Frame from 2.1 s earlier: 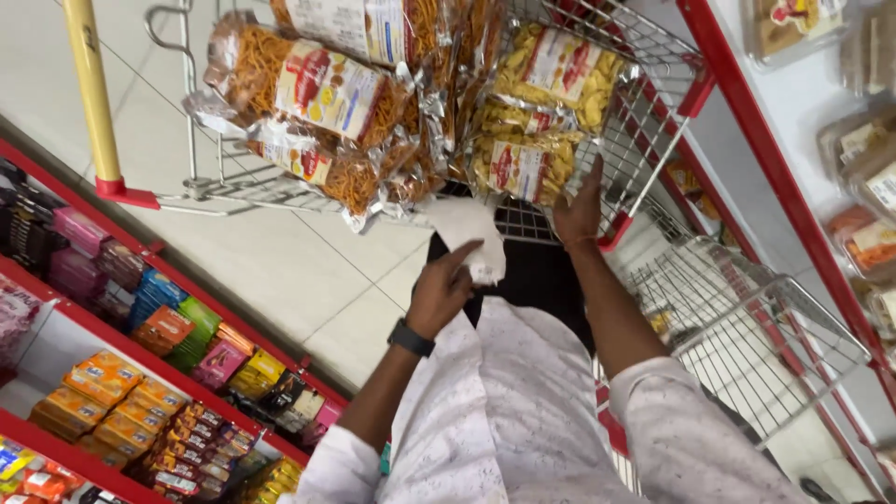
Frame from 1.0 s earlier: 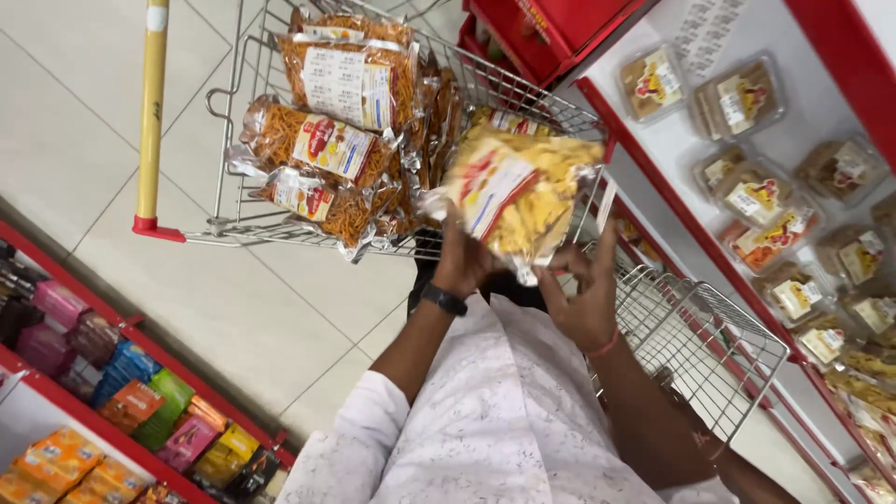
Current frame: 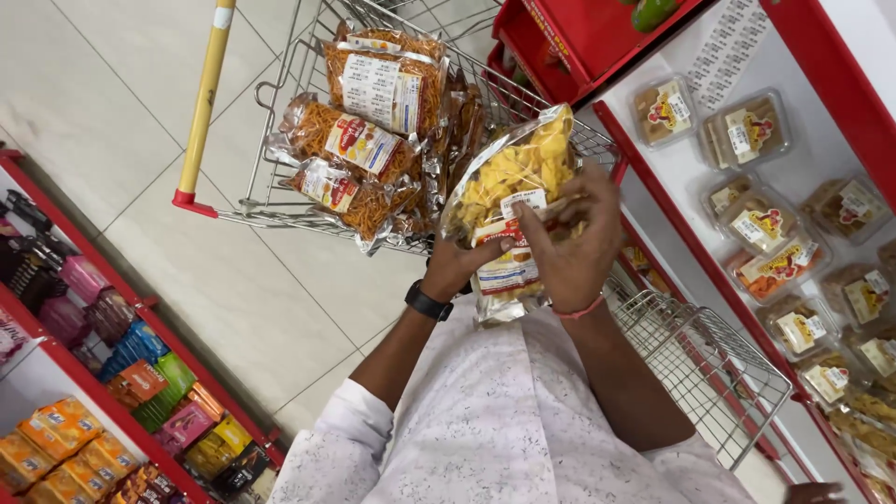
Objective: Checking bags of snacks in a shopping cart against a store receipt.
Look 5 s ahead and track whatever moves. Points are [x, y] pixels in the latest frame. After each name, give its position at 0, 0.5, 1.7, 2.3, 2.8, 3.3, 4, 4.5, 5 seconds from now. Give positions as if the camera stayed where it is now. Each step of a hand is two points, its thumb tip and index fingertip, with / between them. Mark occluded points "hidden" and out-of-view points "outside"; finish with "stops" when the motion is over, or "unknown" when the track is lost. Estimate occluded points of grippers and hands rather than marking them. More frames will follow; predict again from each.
bag of yellow chips: [510, 213] [509, 228] [541, 398] [624, 347] stops
white label backing strip: hidden [460, 163] [652, 386] [654, 353] [562, 202] [469, 167] [454, 149] [459, 177] [429, 201]
left hand: [509, 243]/[495, 197] [503, 215]/[479, 178] [629, 456]/[641, 424] [635, 366]/[645, 351] [540, 265]/[546, 235] [471, 212]/[479, 199] [466, 212]/[475, 199] [471, 222]/[476, 215] [447, 209]/[464, 216]
right hand: [519, 209]/[579, 163] [555, 188]/[588, 156] [605, 488]/[612, 470] [654, 404]/[660, 401] [571, 251]/[581, 252] [483, 213]/[485, 195] [472, 220]/[474, 202] [475, 226]/[477, 217] [530, 210]/[547, 182]

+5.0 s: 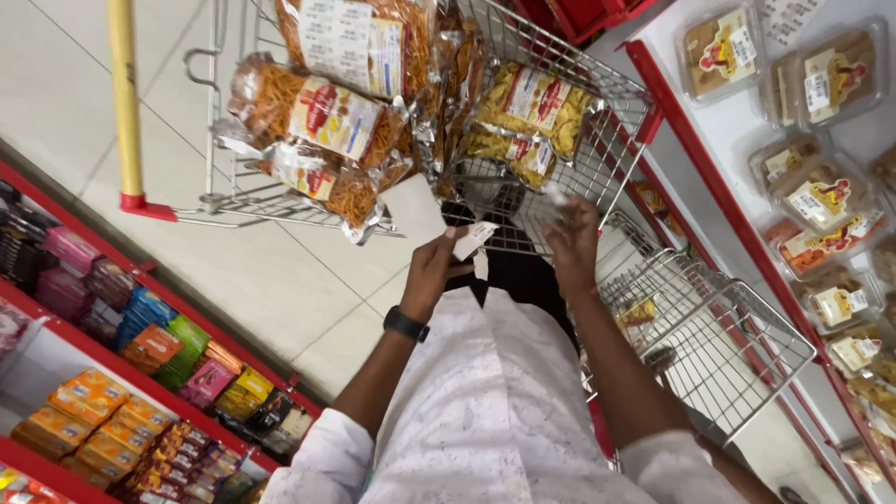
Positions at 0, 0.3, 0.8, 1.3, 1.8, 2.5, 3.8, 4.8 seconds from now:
bag of yellow chips: [535, 102] [535, 102] [525, 82] [561, 168] [501, 297] [509, 216] [496, 201] [589, 380]
white label backing strip: [427, 217] [438, 194] [445, 211] [429, 222] [531, 180] hidden hidden [662, 354]
small white price sticker: [556, 195] [537, 98] [517, 87] [529, 154] [533, 190] [542, 280] [478, 209] hidden
left hand: [448, 232]/[467, 232] [459, 226]/[464, 220] [453, 249]/[453, 237] [426, 244]/[425, 223] [523, 228]/[544, 185] [469, 249]/[464, 175] [465, 199]/[453, 165] [632, 419]/[648, 397]
right hand: [545, 231]/[566, 198] [549, 145]/[545, 105] [555, 118]/[526, 92] [563, 177]/[542, 158] [594, 331]/[730, 300] [551, 313]/[568, 280] [507, 244]/[536, 195] [613, 444]/[621, 431]

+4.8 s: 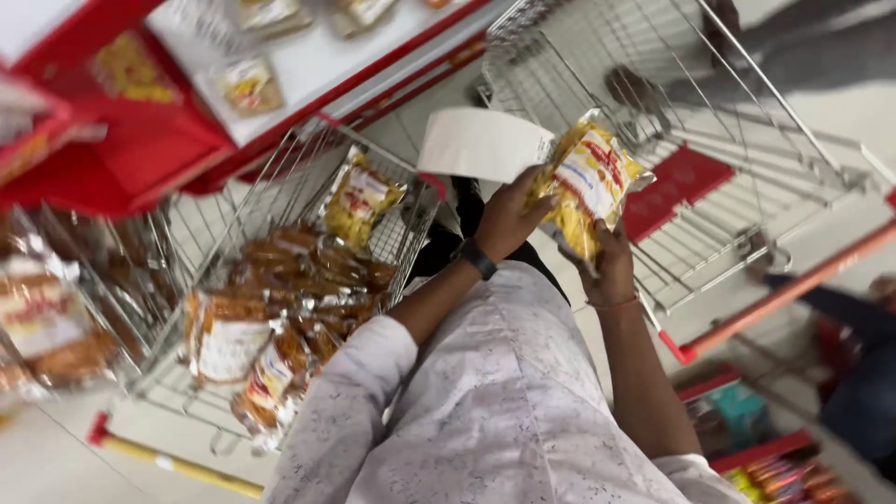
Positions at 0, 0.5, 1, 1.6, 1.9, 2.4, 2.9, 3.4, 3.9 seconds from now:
bag of yellow chips: [589, 182] [623, 208] [618, 86] [618, 86] hidden hidden hidden hidden hidden
white label backing strip: [483, 144] [580, 159] [502, 148] [274, 298] [249, 320] [260, 316] [261, 293] [252, 300] [294, 280]
left hand: [557, 200]/[545, 166] [620, 202]/[616, 183] [503, 180]/[515, 174] [303, 307]/[293, 297] [271, 325]/[265, 315] [262, 311]/[259, 303] [277, 291]/[278, 284] [265, 296]/[262, 288] [288, 282]/[288, 276]
right hand: [600, 223]/[603, 199] [667, 226]/[659, 220] [552, 139]/[551, 127] [298, 300]/[280, 291] [267, 325]/[246, 323] [261, 316]/[251, 316] [274, 298]/[262, 300] [280, 292]/[271, 289] [301, 275]/[293, 275]

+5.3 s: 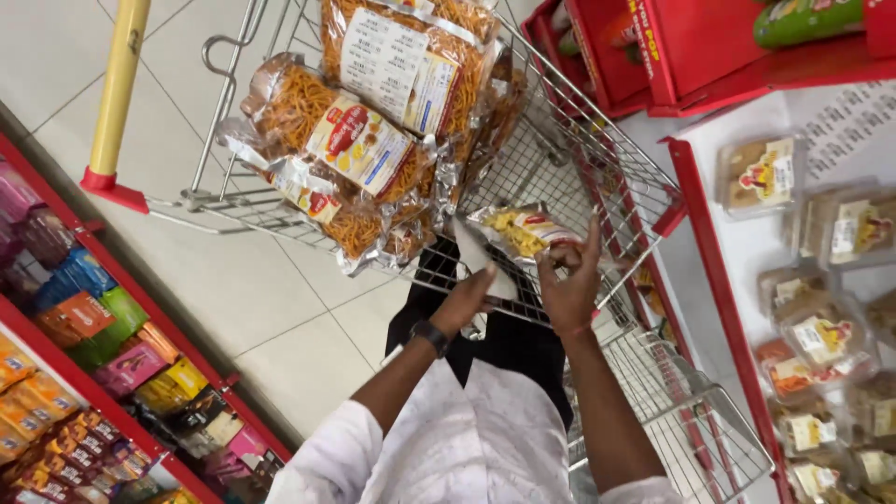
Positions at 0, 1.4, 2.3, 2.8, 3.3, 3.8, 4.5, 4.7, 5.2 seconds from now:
bag of yellow chips: [526, 232] [505, 332] [567, 415] outside outside hidden hidden hidden hidden
white label backing strip: [480, 256] hidden [481, 416] outside outside [663, 485] [514, 288] [500, 305] [571, 274]
small white price sticker: hidden [539, 446] [617, 456] hidden hidden hidden hidden hidden hidden
left hand: [499, 275]/[489, 262] [458, 305]/[496, 278] outside/[540, 426] outside outside [611, 478]/[624, 456] [511, 261]/[539, 261] [528, 290]/[560, 268] [539, 259]/[529, 225]
right hand: [539, 258]/[595, 217] [489, 420]/[568, 356] outside/[628, 453] outside outside outside/[641, 495] [538, 430]/[551, 391] [522, 400]/[529, 349] [599, 273]/[591, 271]

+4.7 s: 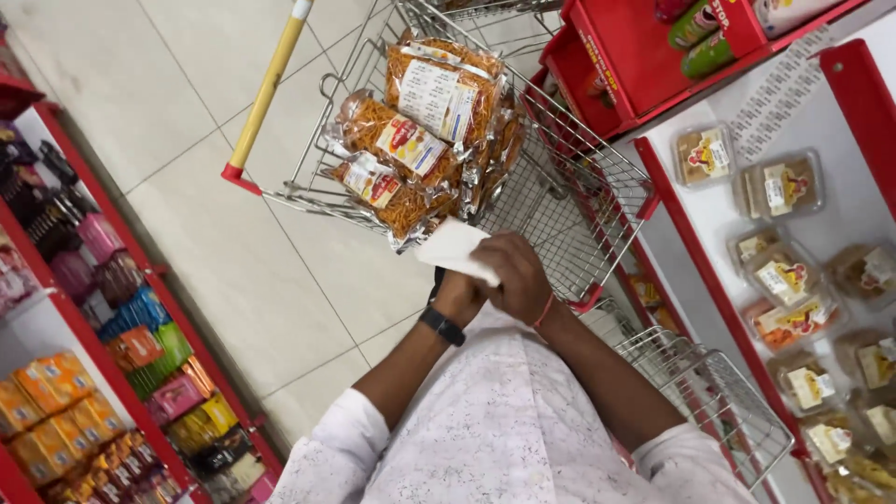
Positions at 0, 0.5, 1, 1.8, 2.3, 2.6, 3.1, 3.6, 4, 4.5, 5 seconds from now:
white label backing strip: [458, 251] [508, 240] [599, 299] hidden hidden hidden hidden hidden hidden hidden hidden
printed price label sheet: [427, 94] [427, 94] [427, 94] [427, 94] [458, 61] [465, 67] [514, 77] [418, 90] [425, 73] [408, 62] [400, 116]
bag of orange snack sticks: [399, 140] [399, 140] [399, 140] [399, 140] [399, 140] [415, 107] [403, 64] stops
left hand: [482, 253]/[500, 237] [485, 231]/[481, 218] [403, 167]/[389, 177] [428, 165]/[429, 174] [430, 155]/[432, 183] [397, 176]/[412, 180] [412, 178]/[390, 176] [414, 129]/[390, 101] [453, 183]/[455, 150] [445, 152]/[446, 134] [436, 192]/[417, 146]
right hand: [468, 287]/[469, 257] [523, 234]/[518, 235] [626, 292]/[630, 298] [581, 233]/[595, 227] [479, 107]/[491, 58] [492, 113]/[506, 96] [538, 151]/[538, 142] [458, 213]/[448, 186] [487, 157]/[491, 136] [462, 150]/[482, 130] [444, 179]/[437, 166]

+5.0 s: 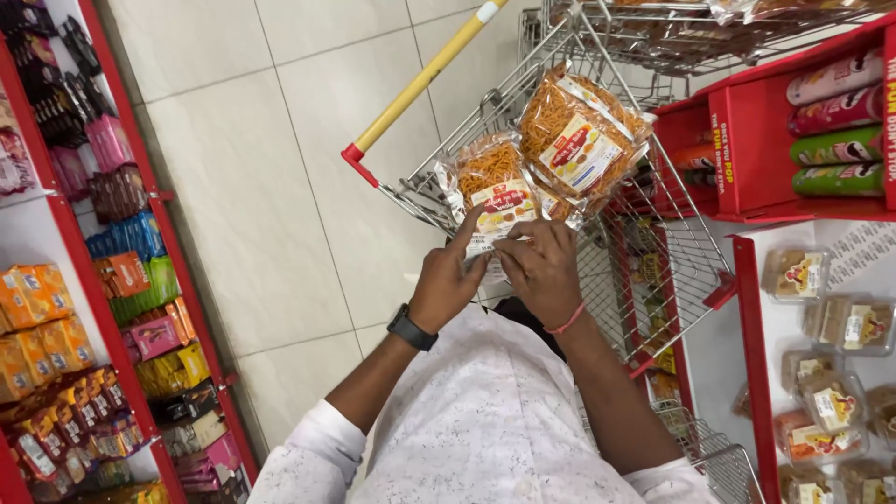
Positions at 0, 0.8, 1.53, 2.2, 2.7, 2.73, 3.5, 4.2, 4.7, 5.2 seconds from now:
printed price label sheet: [490, 259] [461, 275] [453, 269] [501, 280] [547, 358] [556, 372] [585, 401] [552, 335] [706, 359] outside
bag of orange snack sticks: [494, 189] [494, 189] [484, 205] [562, 224] [641, 300] [644, 304] [648, 320] [659, 333] [666, 340] [758, 407]
small white price sticker: hidden [484, 233] [558, 204] [641, 172] [743, 246] [734, 248] [645, 274] [629, 274] [606, 272] [724, 312]
left hand: [487, 260]/[476, 205] [466, 272]/[472, 237] [465, 240]/[457, 250] [520, 263]/[529, 239] [554, 284]/[560, 262] [556, 285]/[565, 261] [557, 288]/[562, 283] [542, 260]/[521, 271] [588, 252]/[549, 264] [645, 358]/[640, 328]
right hand: [499, 256]/[496, 245] [492, 235]/[504, 218] [484, 222]/[541, 161] [558, 262]/[658, 191] [612, 304]/[768, 275] [615, 305]/[769, 282] [640, 268]/[732, 245] [645, 297]/[656, 250] [621, 337]/[651, 293] [666, 371]/[678, 341]

